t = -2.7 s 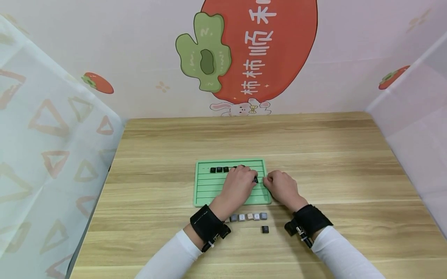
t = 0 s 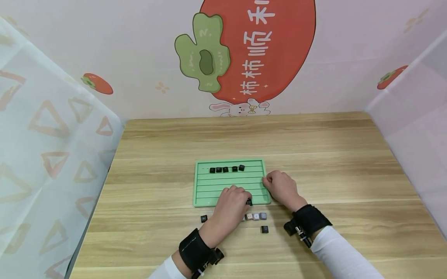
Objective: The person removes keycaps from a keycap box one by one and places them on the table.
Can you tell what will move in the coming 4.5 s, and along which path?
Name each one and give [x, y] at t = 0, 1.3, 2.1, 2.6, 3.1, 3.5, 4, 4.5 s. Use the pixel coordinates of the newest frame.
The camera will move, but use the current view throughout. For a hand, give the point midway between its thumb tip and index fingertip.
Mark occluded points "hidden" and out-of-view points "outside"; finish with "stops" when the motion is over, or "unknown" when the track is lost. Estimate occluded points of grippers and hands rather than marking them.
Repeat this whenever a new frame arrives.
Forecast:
black keycap: [249, 202] [256, 220] [259, 227] [259, 228] hidden hidden hidden [258, 228]
left hand: [248, 205] [254, 223] [256, 228] [256, 228] [256, 227] [255, 228] [258, 230] [257, 222]

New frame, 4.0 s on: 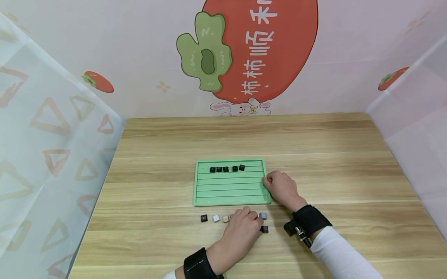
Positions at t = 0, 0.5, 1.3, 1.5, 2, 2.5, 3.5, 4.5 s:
left hand: [258, 230] [257, 222] [255, 211] [254, 209] [251, 201] [249, 192] [242, 176] [240, 169]

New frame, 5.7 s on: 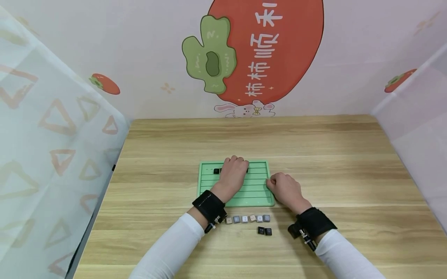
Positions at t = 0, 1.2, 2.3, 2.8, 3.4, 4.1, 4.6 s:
black keycap: [247, 170] [249, 173] [248, 184] [251, 188] [253, 196] [254, 212] [255, 220]
left hand: [241, 171] [246, 176] [246, 187] [248, 192] [250, 198] [250, 214] [252, 221]

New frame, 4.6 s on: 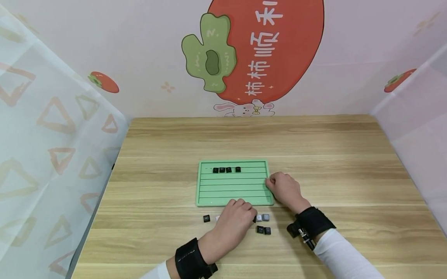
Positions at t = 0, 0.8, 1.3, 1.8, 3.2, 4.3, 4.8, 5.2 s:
left hand: [251, 220] [250, 227] [249, 228] [249, 229] [245, 204] [241, 179] [239, 170] [238, 171]

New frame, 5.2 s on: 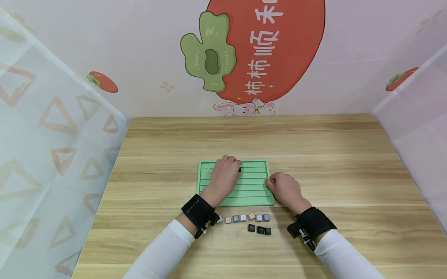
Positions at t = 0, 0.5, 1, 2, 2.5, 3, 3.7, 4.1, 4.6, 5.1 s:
black keycap: [240, 170] [239, 169] [240, 169] [240, 169] [239, 175] [240, 181] [243, 193] [243, 199] [244, 205] [244, 212]
left hand: [238, 171] [237, 172] [235, 172] [236, 170] [236, 178] [238, 184] [241, 196] [241, 202] [241, 207] [241, 214]

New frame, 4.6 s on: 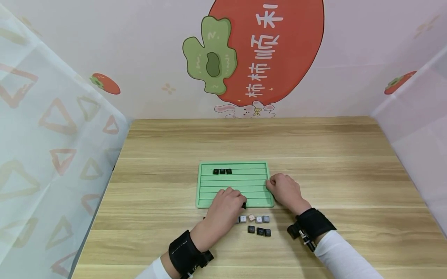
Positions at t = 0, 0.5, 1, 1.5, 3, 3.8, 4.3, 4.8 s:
black keycap: [244, 205] [244, 213] [246, 222] [247, 229] [245, 231] stops
left hand: [241, 208] [241, 215] [243, 222] [245, 229] [244, 232] [244, 222] [240, 214] [238, 204]

